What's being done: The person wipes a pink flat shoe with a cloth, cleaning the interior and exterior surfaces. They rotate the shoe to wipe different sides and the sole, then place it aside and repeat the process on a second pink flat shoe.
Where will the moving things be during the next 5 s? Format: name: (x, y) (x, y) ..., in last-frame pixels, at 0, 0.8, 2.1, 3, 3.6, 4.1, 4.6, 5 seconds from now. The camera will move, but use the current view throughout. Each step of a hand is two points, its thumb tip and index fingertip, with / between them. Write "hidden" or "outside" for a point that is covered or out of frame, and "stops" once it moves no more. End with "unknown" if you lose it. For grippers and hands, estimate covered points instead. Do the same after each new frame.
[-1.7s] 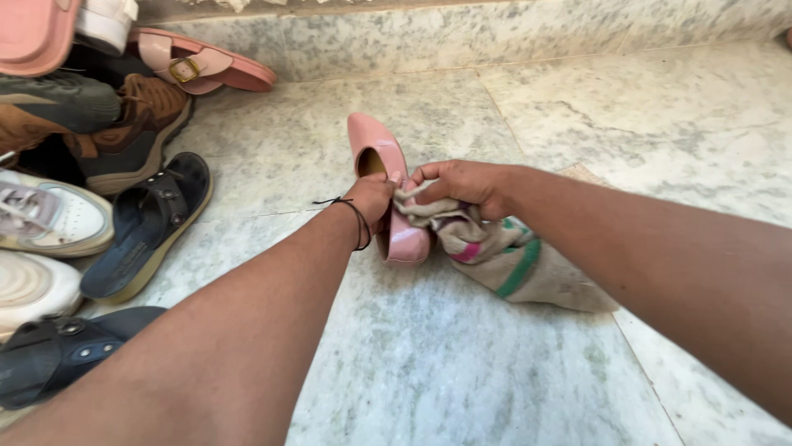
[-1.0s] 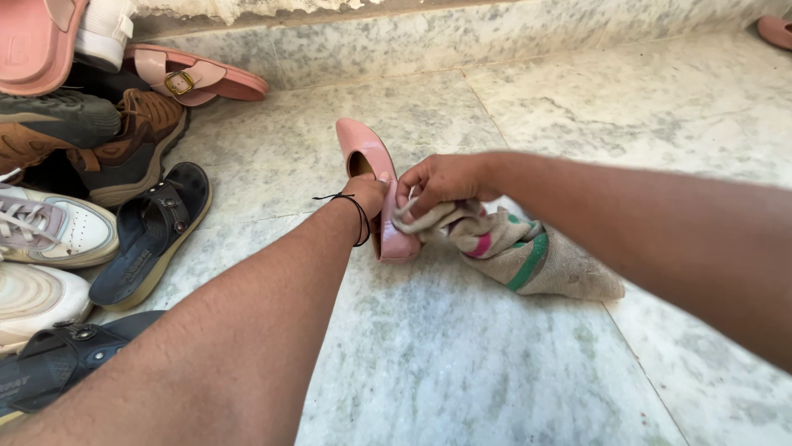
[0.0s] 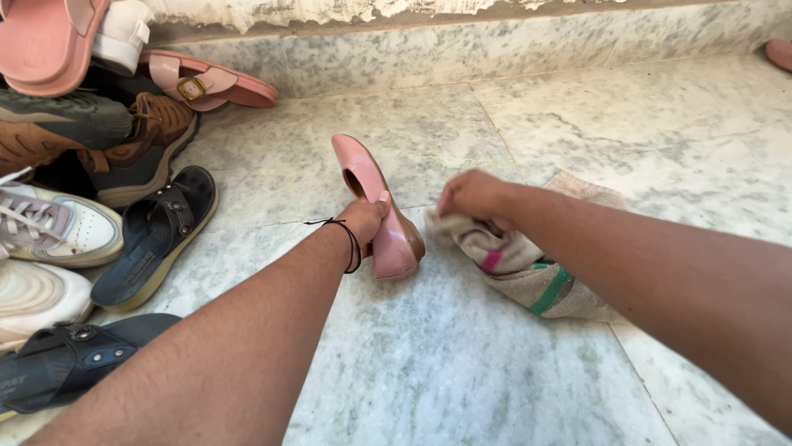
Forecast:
pink flat shoe: (382, 211) (379, 212) (391, 215) (387, 185) (397, 187) (398, 215) (405, 228) (395, 212)
beige cloth with green and pink stripes: (526, 266) (517, 266) (503, 264) (483, 256) (484, 257) (490, 258) (489, 260) (481, 254)
left hand: (388, 192)/(388, 203) (385, 193)/(388, 201) (385, 200)/(396, 200) (392, 148)/(396, 141) (397, 155)/(400, 143) (410, 112)/(419, 159) (425, 146)/(425, 178) (423, 124)/(434, 152)
right hand: (435, 219)/(436, 214) (427, 201)/(424, 200) (425, 168)/(425, 168) (403, 138)/(402, 139) (418, 133)/(416, 131) (420, 167)/(416, 164) (428, 139)/(417, 140) (430, 123)/(414, 131)

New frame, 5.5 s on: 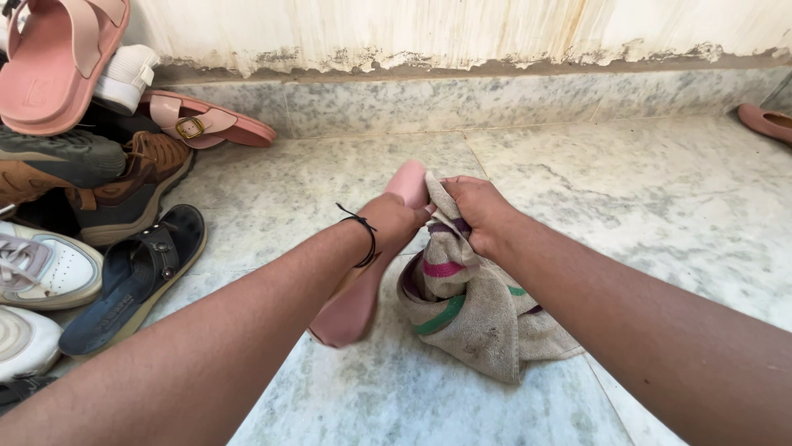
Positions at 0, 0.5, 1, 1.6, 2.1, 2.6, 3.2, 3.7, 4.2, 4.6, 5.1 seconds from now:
pink flat shoe: (369, 270) (362, 265) (385, 264) (391, 270) (378, 251) (388, 251) (379, 251) (381, 252) stops
left hand: (440, 207)/(428, 197) (439, 208)/(428, 223) (400, 176)/(416, 205) (419, 258)/(400, 226) (408, 242)/(390, 221) (401, 269)/(385, 222) (394, 272)/(375, 232) stops
right hand: (442, 183)/(434, 191) (438, 188)/(421, 198) (425, 181)/(408, 208) (449, 195)/(453, 212) (437, 173)/(450, 182) (416, 192)/(438, 201) (404, 241)/(391, 229) (402, 230)/(394, 219) (415, 215)/(400, 204) (425, 204)/(414, 198) (421, 209)/(407, 196)

